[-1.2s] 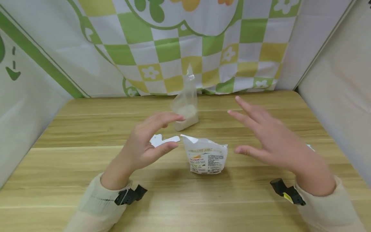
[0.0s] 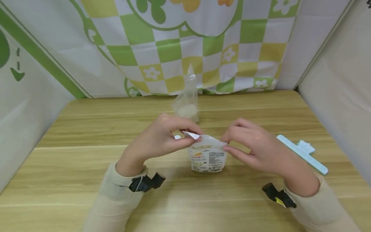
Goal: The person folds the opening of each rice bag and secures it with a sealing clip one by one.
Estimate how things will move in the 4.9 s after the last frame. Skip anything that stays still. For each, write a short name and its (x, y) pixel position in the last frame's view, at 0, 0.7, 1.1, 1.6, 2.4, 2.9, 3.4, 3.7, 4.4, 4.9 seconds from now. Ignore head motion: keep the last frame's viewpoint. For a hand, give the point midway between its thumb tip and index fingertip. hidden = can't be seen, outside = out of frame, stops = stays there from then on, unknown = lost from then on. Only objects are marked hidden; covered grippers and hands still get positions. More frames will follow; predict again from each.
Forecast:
left hand: (194, 137) (195, 137) (195, 135) (194, 133) (195, 132) (195, 133) (195, 133) (196, 132) (196, 131) (203, 143)
right hand: (216, 146) (215, 145) (217, 145) (216, 143) (218, 146) (213, 148) (210, 143) stops

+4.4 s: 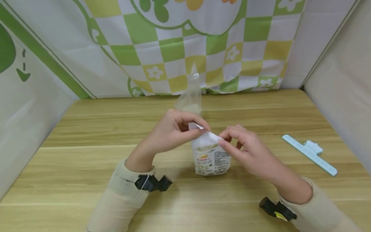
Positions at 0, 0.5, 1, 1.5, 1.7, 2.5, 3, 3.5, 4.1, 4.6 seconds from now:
left hand: (200, 131) (207, 142) (202, 134) (201, 133) (201, 133) (203, 136) (205, 136) (207, 136) (210, 138) (207, 137)

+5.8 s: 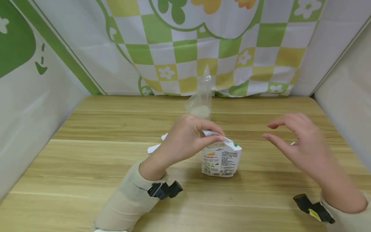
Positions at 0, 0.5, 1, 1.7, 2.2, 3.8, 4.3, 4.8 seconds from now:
right hand: (256, 129) (283, 121) (298, 120) (305, 126) (302, 136) unknown

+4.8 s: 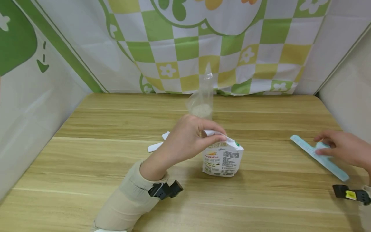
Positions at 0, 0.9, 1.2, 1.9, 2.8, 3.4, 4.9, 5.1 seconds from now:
light blue sealing clip: hidden (302, 147) (294, 144) (278, 139) (264, 149) (261, 153) (254, 155) (253, 153)

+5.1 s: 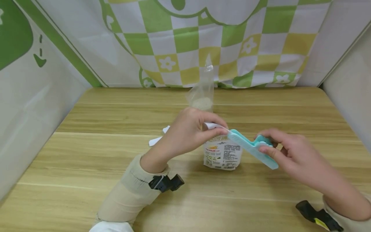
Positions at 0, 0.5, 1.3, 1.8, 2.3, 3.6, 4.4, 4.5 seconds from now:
light blue sealing clip: (254, 148) (254, 147) (251, 146) (250, 146) (245, 143) (241, 139) stops
left hand: (221, 132) (217, 132) (211, 133) (210, 129) (211, 131) (208, 135) (205, 124) (205, 124)
right hand: (250, 144) (250, 143) (248, 143) (247, 142) (242, 138) (237, 135) stops

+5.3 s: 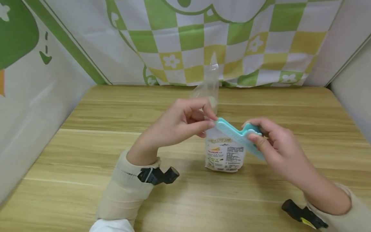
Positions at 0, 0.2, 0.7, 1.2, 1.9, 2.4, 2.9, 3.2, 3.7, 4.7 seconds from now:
light blue sealing clip: (242, 137) (242, 136) (238, 133) (230, 128) (226, 127) (226, 126) (226, 129) (225, 133) (222, 137) (228, 129)
left hand: (208, 125) (209, 127) (213, 132) (213, 134) (213, 132) (210, 127) (208, 129) (203, 140) (208, 154) (212, 151)
right hand: (238, 131) (239, 131) (238, 129) (230, 125) (225, 124) (236, 147) (236, 149) (236, 153) (233, 162) (229, 159)

